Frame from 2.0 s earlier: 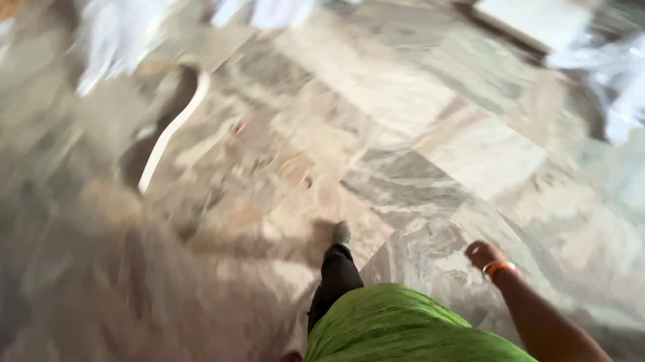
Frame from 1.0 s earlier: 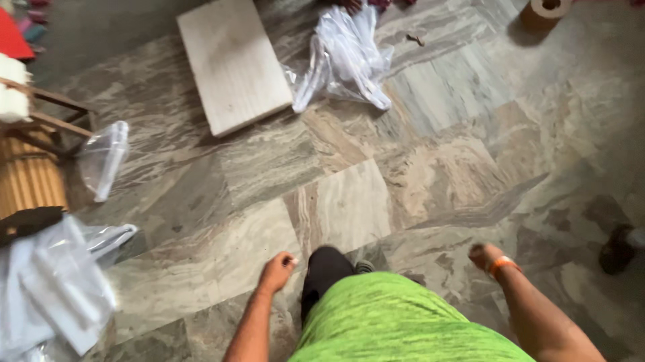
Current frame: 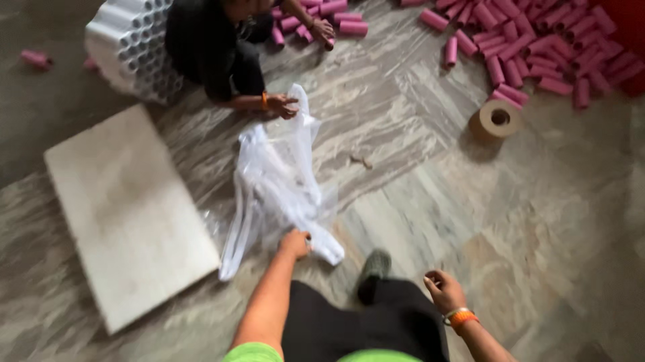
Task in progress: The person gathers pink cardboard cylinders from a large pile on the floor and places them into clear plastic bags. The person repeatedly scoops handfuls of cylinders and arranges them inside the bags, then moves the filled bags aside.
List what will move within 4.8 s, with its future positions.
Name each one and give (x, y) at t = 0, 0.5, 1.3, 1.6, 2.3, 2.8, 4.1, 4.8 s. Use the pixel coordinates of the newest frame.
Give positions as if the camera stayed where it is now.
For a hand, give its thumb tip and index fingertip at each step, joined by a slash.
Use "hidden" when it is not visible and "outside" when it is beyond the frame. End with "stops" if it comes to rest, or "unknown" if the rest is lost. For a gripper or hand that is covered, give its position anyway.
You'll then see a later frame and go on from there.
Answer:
clear plastic bag with rolled rim: (290, 201) (291, 207) (283, 200) (341, 142) (424, 43) (471, 24) outside outside
left hand: (314, 249)/(309, 236) (321, 207)/(324, 196) (317, 204)/(322, 196) (332, 138)/(332, 129) (409, 37)/(409, 10) (477, 55)/(505, 52) outside outside
right hand: (425, 277)/(427, 274) (411, 203)/(413, 201) (391, 199)/(392, 194) (401, 170)/(401, 164) (532, 36)/(509, 37) outside outside outside

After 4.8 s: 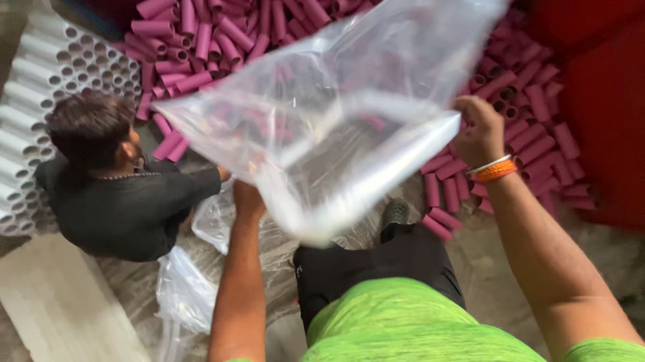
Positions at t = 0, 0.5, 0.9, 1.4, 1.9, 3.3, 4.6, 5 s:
clear plastic bag with rolled rim: (338, 126) (335, 154) (331, 154) (336, 154) (353, 155) stops
bunch of pink cardboard tubes: hidden (379, 158) (379, 158) (379, 158) (379, 158) (413, 183) (428, 200) (459, 173)
bunch of pink cardboard tubes: hidden hidden hidden hidden (424, 206) (439, 232) (439, 230) (453, 235)
left hand: (273, 168)/(261, 158) (294, 167)/(288, 173) (298, 161)/(291, 157) (323, 149)/(322, 134) (334, 167)/(342, 146) (403, 203)/(414, 181) (416, 187)/(420, 185) (443, 176)/(443, 174)
right hand: (447, 118)/(454, 108) (380, 126)/(379, 122) (367, 131)/(367, 128) (355, 175)/(353, 158) (371, 150)/(372, 137) (462, 235)/(468, 227) (455, 236)/(458, 226) (459, 237)/(467, 236)

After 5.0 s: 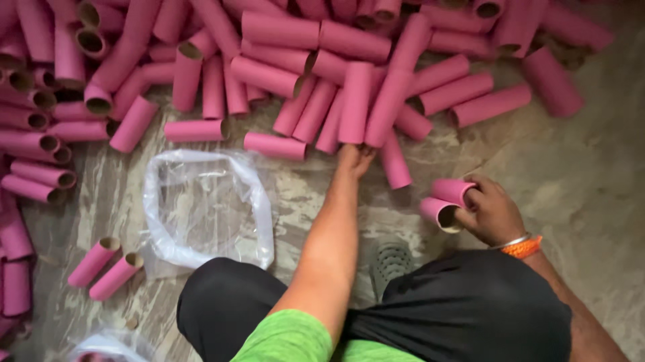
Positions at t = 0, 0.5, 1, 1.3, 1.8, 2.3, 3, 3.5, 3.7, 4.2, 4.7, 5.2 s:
bunch of pink cardboard tubes: (371, 106) (307, 160) (339, 127) (322, 177) (332, 167) (399, 47) (371, 127) (332, 153) (287, 181) (105, 253) (121, 245) (158, 228)
bunch of pink cardboard tubes: (446, 203) (380, 174) (453, 187) (398, 124) (507, 116) (499, 98) (512, 97) (416, 108) (366, 138) (149, 243) (159, 194) (142, 212)
left hand: (359, 129)/(361, 123) (276, 168)/(280, 154) (322, 151)/(320, 141) (314, 186)/(321, 179) (313, 178)/(320, 176) (364, 84)/(359, 69) (342, 150)/(343, 139) (339, 181)/(340, 167) (306, 195)/(307, 180) (142, 243)/(138, 233) (154, 228)/(155, 224) (213, 247)/(206, 240)
right hand: (457, 208)/(467, 196) (409, 168)/(399, 168) (471, 187)/(467, 174) (449, 162)/(445, 152) (537, 118)/(518, 102) (514, 97)/(505, 88) (533, 103)/(522, 85) (424, 143)/(413, 132) (375, 153)/(363, 149) (201, 220)/(193, 211) (197, 177)/(195, 164) (219, 220)/(209, 216)

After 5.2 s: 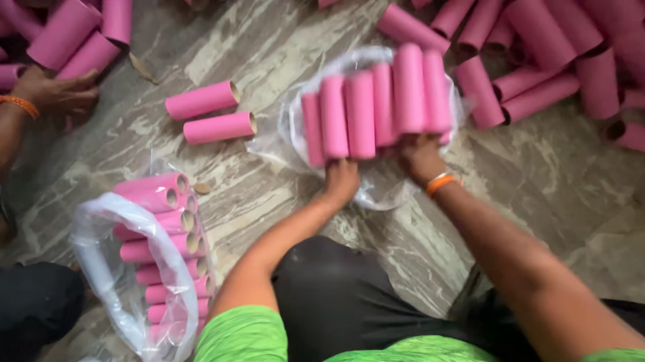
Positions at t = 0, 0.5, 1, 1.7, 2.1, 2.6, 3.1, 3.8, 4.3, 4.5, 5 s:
clear plastic bag with rolled rim: (368, 129) (368, 129) (373, 123) (379, 119) (385, 118) (382, 132) (381, 141) (399, 160) (394, 150) (393, 155) (399, 143)
bunch of pink cardboard tubes: (340, 116) (343, 119) (343, 119) (343, 119) (343, 119) (343, 119) (346, 130) (368, 166) (345, 157) (345, 160) (345, 151)
bunch of pink cardboard tubes: (413, 96) (423, 100) (423, 100) (423, 100) (423, 100) (423, 100) (425, 124) (453, 158) (416, 146) (422, 148) (420, 136)
left hand: (353, 166)/(349, 154) (305, 152)/(298, 143) (288, 103)/(283, 99) (301, 99)/(307, 87) (314, 89)/(320, 65) (311, 124)/(282, 90) (297, 154)/(279, 120) (329, 173)/(325, 152) (337, 161)/(342, 149) (336, 167)/(333, 147) (338, 165)/(332, 141)
right hand: (405, 146)/(399, 136) (456, 116)/(457, 112) (461, 83)/(463, 79) (437, 88)/(447, 74) (443, 79)/(455, 68) (452, 126)/(476, 95) (472, 150)/(480, 135) (488, 167)/(490, 150) (438, 131)/(448, 131) (451, 136)/(457, 134) (452, 114)/(465, 98)

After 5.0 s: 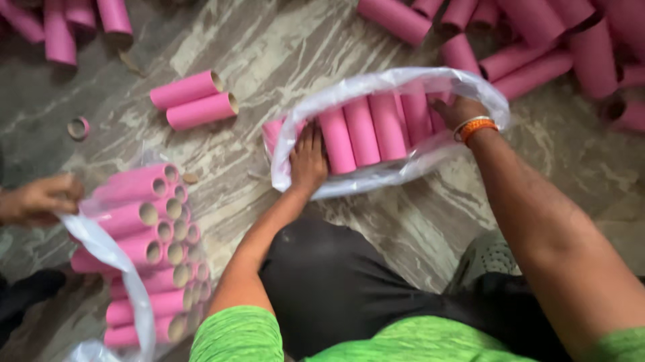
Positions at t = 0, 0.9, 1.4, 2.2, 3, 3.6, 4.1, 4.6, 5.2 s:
clear plastic bag with rolled rim: (385, 131) (373, 143) (364, 134) (341, 89) (346, 76) stops
bunch of pink cardboard tubes: (328, 139) (310, 147) (297, 140) (287, 109) (302, 97) stops
bunch of pink cardboard tubes: (405, 123) (393, 142) (396, 129) (386, 88) (358, 85) stops
bunch of pink cardboard tubes: hidden (466, 78) (466, 78) (466, 78) (499, 70) (537, 47) (518, 99) (525, 58) (545, 70)
bunch of pink cardboard tubes: hidden hidden (534, 88) (534, 88) (593, 122) outside outside outside outside
left hand: (323, 154)/(315, 129) (280, 166)/(277, 119) (256, 160)/(250, 120) (353, 77)/(348, 38) (463, 117)/(473, 87) (489, 83)/(484, 77) (465, 71)/(464, 51) (484, 38)/(482, 2) (488, 51)/(497, 43)
right hand: (439, 99)/(453, 81) (378, 123)/(387, 112) (444, 99)/(450, 92) (392, 175)/(386, 145) (613, 134)/(617, 121) outside outside outside outside

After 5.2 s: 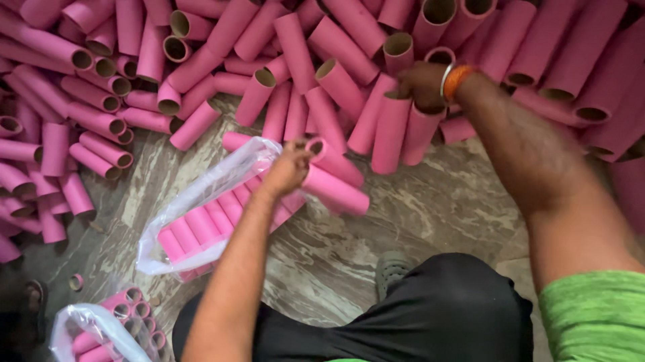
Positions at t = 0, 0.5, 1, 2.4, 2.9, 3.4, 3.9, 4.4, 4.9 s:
bunch of pink cardboard tubes: (335, 178) (328, 145) (328, 172) (364, 168) (355, 215) (333, 205) (252, 239) (120, 271) (148, 267)
bunch of pink cardboard tubes: (401, 126) (464, 192) (458, 192) (470, 214) (443, 189) (422, 189) (344, 174) (233, 230) (212, 222)
left hand: (307, 162)/(313, 154) (325, 120)/(326, 101) (327, 184)/(331, 182) (347, 157)/(356, 139) (342, 201)/(352, 189) (344, 214)/(348, 203) (274, 232)/(275, 216) (160, 259)/(157, 242) (224, 277)/(208, 267)
right hand: (412, 94)/(389, 95) (468, 212)/(449, 202) (450, 207)/(440, 193) (475, 235)/(462, 218) (440, 202)/(431, 186) (427, 206)/(421, 192) (365, 165)/(353, 149) (239, 230)/(230, 223) (250, 261)/(236, 254)

